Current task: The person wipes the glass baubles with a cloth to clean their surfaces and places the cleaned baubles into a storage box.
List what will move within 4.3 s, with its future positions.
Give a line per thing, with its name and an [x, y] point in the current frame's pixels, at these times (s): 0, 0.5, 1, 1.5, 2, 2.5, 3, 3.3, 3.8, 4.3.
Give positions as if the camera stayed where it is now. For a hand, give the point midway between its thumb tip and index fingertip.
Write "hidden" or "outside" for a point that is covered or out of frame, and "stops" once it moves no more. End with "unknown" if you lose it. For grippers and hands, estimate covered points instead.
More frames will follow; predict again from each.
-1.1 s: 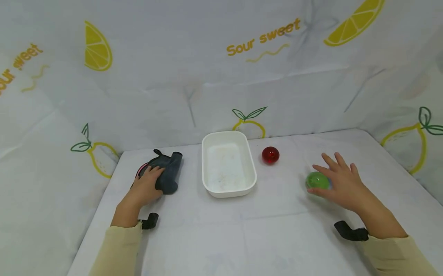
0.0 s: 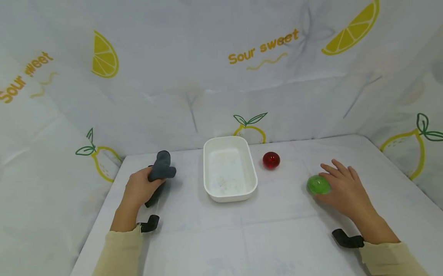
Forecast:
dark gray cloth: [161, 171] [174, 158] [218, 166] [220, 168] [222, 169] [225, 170] [223, 168] [222, 167] [226, 168] [221, 166]
green glass bauble: [318, 185] [294, 164] [255, 160] [237, 170] [237, 175] [241, 175] [240, 171] [239, 169] [242, 175] [238, 170]
left hand: [165, 175] [173, 161] [214, 166] [227, 168] [232, 169] [237, 170] [231, 168] [231, 169] [236, 172] [231, 170]
right hand: [324, 187] [301, 167] [262, 164] [241, 173] [237, 178] [241, 176] [245, 174] [246, 170] [250, 167] [243, 172]

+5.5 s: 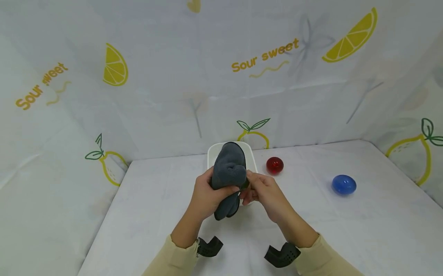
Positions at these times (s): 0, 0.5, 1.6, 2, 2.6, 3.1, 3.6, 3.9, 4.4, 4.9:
green glass bauble: [246, 181] [243, 177] [239, 173] [240, 175] [238, 177] [243, 177] [242, 174] [244, 171] [243, 180] [243, 179]

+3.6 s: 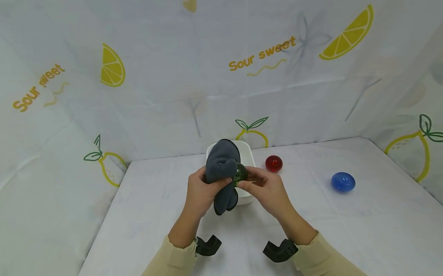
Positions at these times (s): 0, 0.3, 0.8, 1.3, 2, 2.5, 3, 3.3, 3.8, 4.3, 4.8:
right hand: [245, 176] [248, 174] [248, 178] [247, 181] [243, 179] [248, 173] [253, 170] [246, 176] [251, 174] stops

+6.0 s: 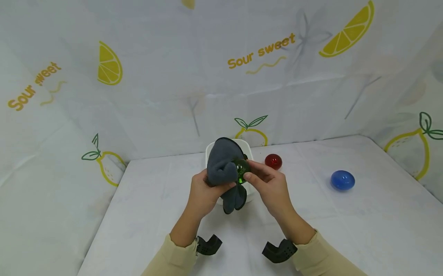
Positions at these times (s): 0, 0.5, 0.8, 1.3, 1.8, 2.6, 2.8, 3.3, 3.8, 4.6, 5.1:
dark gray cloth: [224, 167] [228, 167] [228, 168] [225, 166] [229, 171] [222, 167] [224, 167] [221, 169] [215, 166] [227, 169] [229, 169]
green glass bauble: [241, 170] [244, 173] [246, 174] [241, 173] [245, 179] [238, 177] [240, 178] [237, 179] [234, 177] [243, 174] [244, 169]
left hand: [236, 178] [239, 180] [240, 179] [237, 180] [239, 180] [232, 174] [234, 174] [229, 171] [223, 168] [240, 180] [239, 179]
right hand: [250, 169] [252, 169] [256, 168] [249, 171] [251, 180] [240, 179] [241, 180] [240, 182] [241, 180] [253, 173] [254, 169]

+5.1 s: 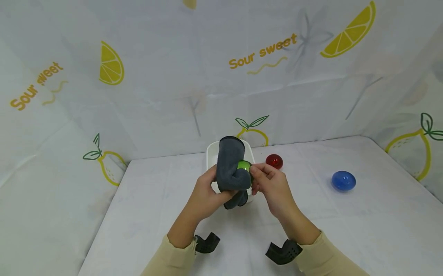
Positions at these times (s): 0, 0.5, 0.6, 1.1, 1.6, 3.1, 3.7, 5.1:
dark gray cloth: [230, 169] [226, 167] [225, 167] [221, 166] [227, 166] [223, 169] [223, 170] [225, 174]
green glass bauble: [245, 169] [244, 172] [245, 172] [244, 168] [247, 166] [240, 176] stops
left hand: [240, 179] [236, 177] [234, 176] [231, 172] [238, 175] [233, 173] [230, 172] [235, 175]
right hand: [255, 169] [255, 167] [255, 168] [252, 169] [253, 166] [245, 178] stops

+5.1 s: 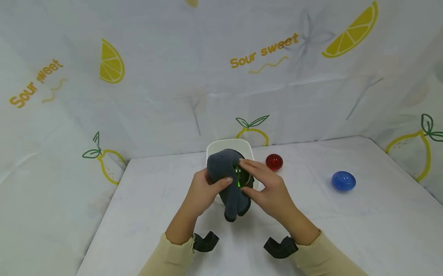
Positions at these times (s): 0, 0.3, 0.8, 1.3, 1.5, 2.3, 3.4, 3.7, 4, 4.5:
dark gray cloth: [226, 174] [224, 174] [226, 170] [227, 168] [226, 166] [227, 173] [222, 166] [201, 159] [184, 167] [192, 183]
green glass bauble: [243, 176] [242, 175] [245, 174] [243, 175] [241, 174] [245, 175] [237, 181] [236, 168] [233, 169] [224, 177]
left hand: [235, 175] [235, 175] [236, 179] [237, 176] [235, 172] [238, 172] [227, 168] [203, 163] [185, 168] [191, 185]
right hand: [245, 178] [246, 179] [249, 176] [245, 180] [245, 178] [249, 177] [241, 180] [241, 167] [237, 169] [227, 178]

